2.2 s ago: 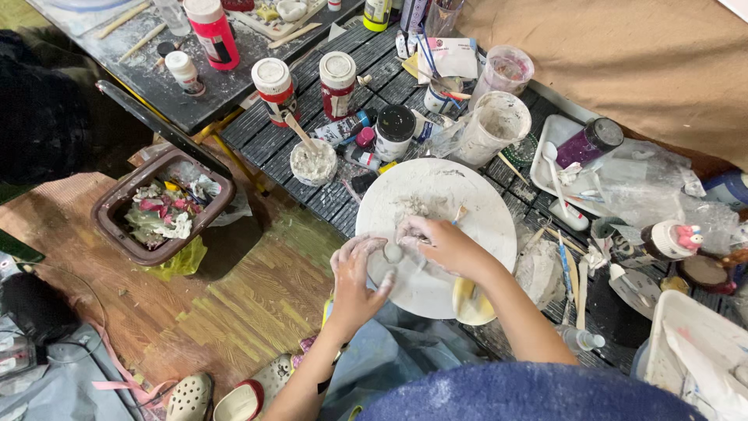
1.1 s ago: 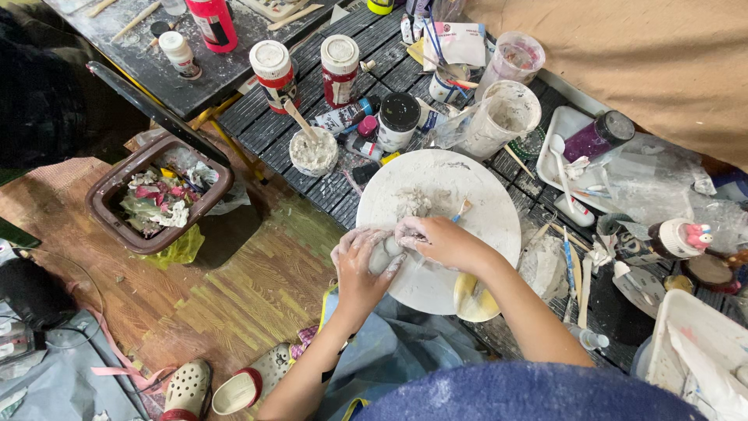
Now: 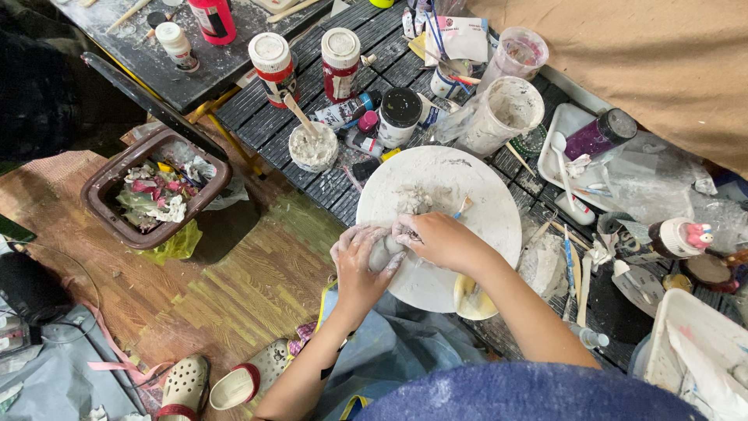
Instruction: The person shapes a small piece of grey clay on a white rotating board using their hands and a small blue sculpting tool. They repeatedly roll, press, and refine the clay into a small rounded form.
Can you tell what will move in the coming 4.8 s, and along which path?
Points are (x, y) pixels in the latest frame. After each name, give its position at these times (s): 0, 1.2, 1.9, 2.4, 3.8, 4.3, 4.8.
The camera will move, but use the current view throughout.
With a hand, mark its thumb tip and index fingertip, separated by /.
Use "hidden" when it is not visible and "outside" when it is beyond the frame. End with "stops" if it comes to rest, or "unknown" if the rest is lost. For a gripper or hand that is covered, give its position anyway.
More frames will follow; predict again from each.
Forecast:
left hand: (401, 258)/(386, 232) (401, 259)/(387, 231) (401, 259)/(386, 232) (399, 257)/(390, 233) (396, 256)/(398, 241) stops

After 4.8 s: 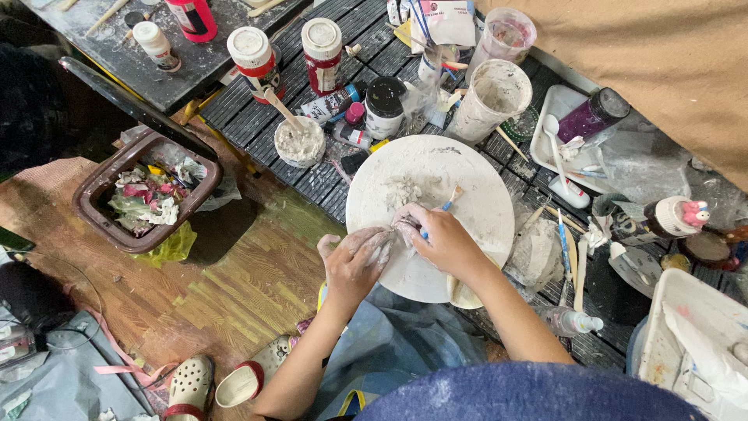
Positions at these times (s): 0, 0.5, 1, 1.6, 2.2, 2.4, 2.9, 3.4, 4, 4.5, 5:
small rounded grey clay piece with metal ring: (392, 234) (391, 235) (391, 238) (389, 240) (398, 239) (404, 244) (414, 244) (414, 244) (414, 244) (420, 245) (419, 248)
rough lump of grey clay scraps: (403, 192) (403, 192) (403, 192) (403, 192) (403, 192) (403, 192) (396, 214) (399, 215) (406, 216) (403, 210) (403, 210)
left hand: (386, 250)/(386, 234) (384, 254)/(380, 246) (385, 251)/(386, 244) (380, 239)/(381, 223) (381, 231)/(386, 219) (393, 239)/(399, 221) (402, 233)/(403, 217) (417, 217)/(415, 208) (419, 223)/(420, 204) (398, 240)/(398, 214) (404, 255)/(403, 231)
right hand: (401, 227)/(400, 221) (412, 230)/(406, 215) (408, 230)/(402, 223) (407, 235)/(410, 223) (398, 256)/(405, 240) (404, 259)/(410, 245) (426, 262)/(433, 248) (415, 261)/(433, 235) (422, 260)/(437, 237) (425, 257)/(438, 230) (439, 246)/(438, 229)

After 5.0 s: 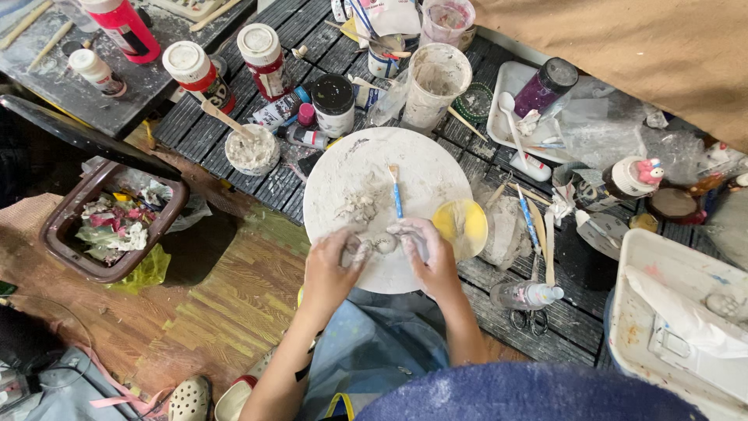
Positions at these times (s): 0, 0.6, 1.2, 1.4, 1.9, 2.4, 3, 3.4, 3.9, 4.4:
left hand: (369, 252)/(364, 228) (378, 250)/(383, 237) (371, 251)/(372, 231) (371, 247)/(364, 221) (365, 248)/(357, 225) (367, 252)/(359, 228) (362, 246)/(351, 221) (359, 244)/(350, 222) (359, 245)/(349, 221) (359, 253)/(350, 229)
right hand: (402, 238)/(400, 221) (402, 245)/(400, 225) (399, 246)/(399, 225) (397, 247)/(397, 227) (387, 254)/(389, 242) (389, 254)/(391, 239) (394, 260)/(388, 242) (395, 257)/(393, 244) (393, 257)/(391, 243) (388, 263)/(397, 241)

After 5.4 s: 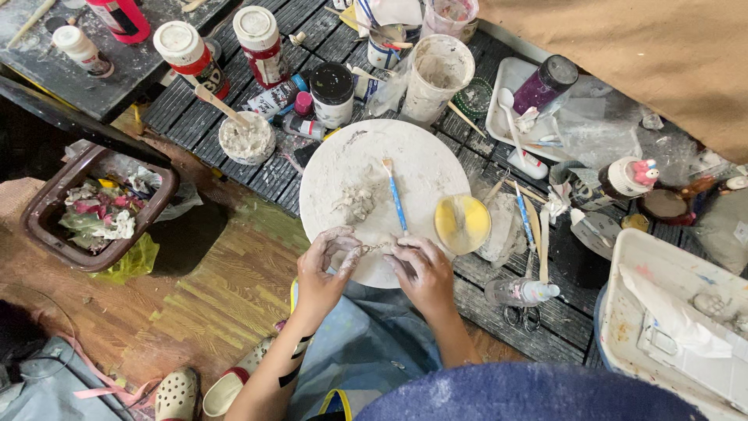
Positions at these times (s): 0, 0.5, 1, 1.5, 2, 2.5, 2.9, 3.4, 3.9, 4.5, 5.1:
small rounded grey clay piece with metal ring: (383, 246) (385, 248) (386, 248) (385, 245) (385, 244) (384, 243) (385, 250) (385, 271) (383, 272) (378, 268) (374, 268)
left hand: (356, 254)/(349, 230) (357, 254)/(350, 230) (359, 255)/(353, 232) (365, 242)/(359, 225) (359, 245)/(356, 224) (355, 250)/(352, 228) (374, 270)/(374, 230) (377, 295)/(387, 255) (376, 287)/(379, 259) (374, 281)/(372, 257) (376, 287)/(369, 250)
right hand: (387, 258)/(395, 251) (385, 257)/(391, 238) (391, 255)/(398, 238) (391, 258)/(391, 239) (386, 255)/(390, 234) (385, 257)/(398, 227) (388, 264)/(400, 230) (398, 279)/(403, 244) (404, 266)/(406, 241) (383, 286)/(400, 250) (389, 289)/(403, 253)

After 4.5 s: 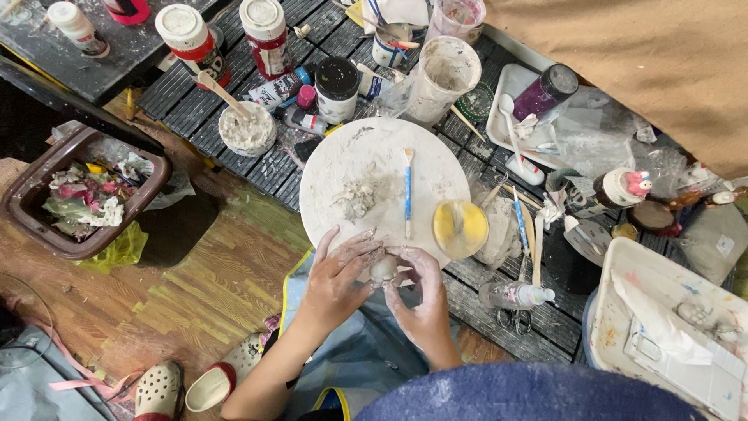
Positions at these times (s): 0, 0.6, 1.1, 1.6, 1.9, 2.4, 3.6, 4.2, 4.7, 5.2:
small rounded grey clay piece with metal ring: (382, 267) (379, 266) (381, 268) (382, 267) (371, 261) (363, 250) (363, 253) stops
left hand: (377, 279)/(378, 255) (379, 285)/(375, 248) (382, 288)/(376, 251) (386, 283)/(374, 253) (375, 275)/(365, 248) (365, 264)/(362, 239) (358, 267)/(357, 245) (354, 269)/(353, 244) (358, 266)/(342, 232) (359, 266)/(347, 237)
right hand: (385, 285)/(405, 250) (392, 288)/(408, 253) (396, 282)/(406, 253) (399, 281)/(411, 254) (402, 273)/(403, 264) (361, 217)/(360, 188) (367, 205)/(367, 188) (370, 219)/(373, 182) (407, 249)/(402, 239) (377, 258)/(381, 236)

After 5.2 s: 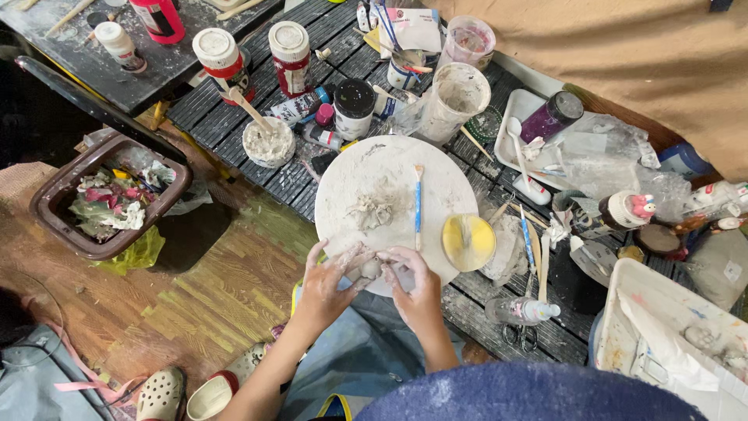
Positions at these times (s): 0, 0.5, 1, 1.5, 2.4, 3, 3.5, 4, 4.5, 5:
left hand: (369, 277)/(359, 248) (378, 291)/(368, 245) (376, 231)/(359, 195) (395, 222)/(388, 204) (317, 234)/(322, 216) (328, 237)/(325, 218) (345, 255)/(345, 237) (362, 223)/(358, 208) (350, 247)/(341, 224) (356, 269)/(366, 257)
right hand: (386, 269)/(390, 248) (398, 262)/(402, 245) (421, 256)/(417, 246) (429, 255)/(425, 250) (337, 216)/(344, 206) (336, 227)/(343, 190) (431, 254)/(422, 265) (421, 260)/(415, 263) (411, 268)/(407, 267) (416, 266)/(410, 263)

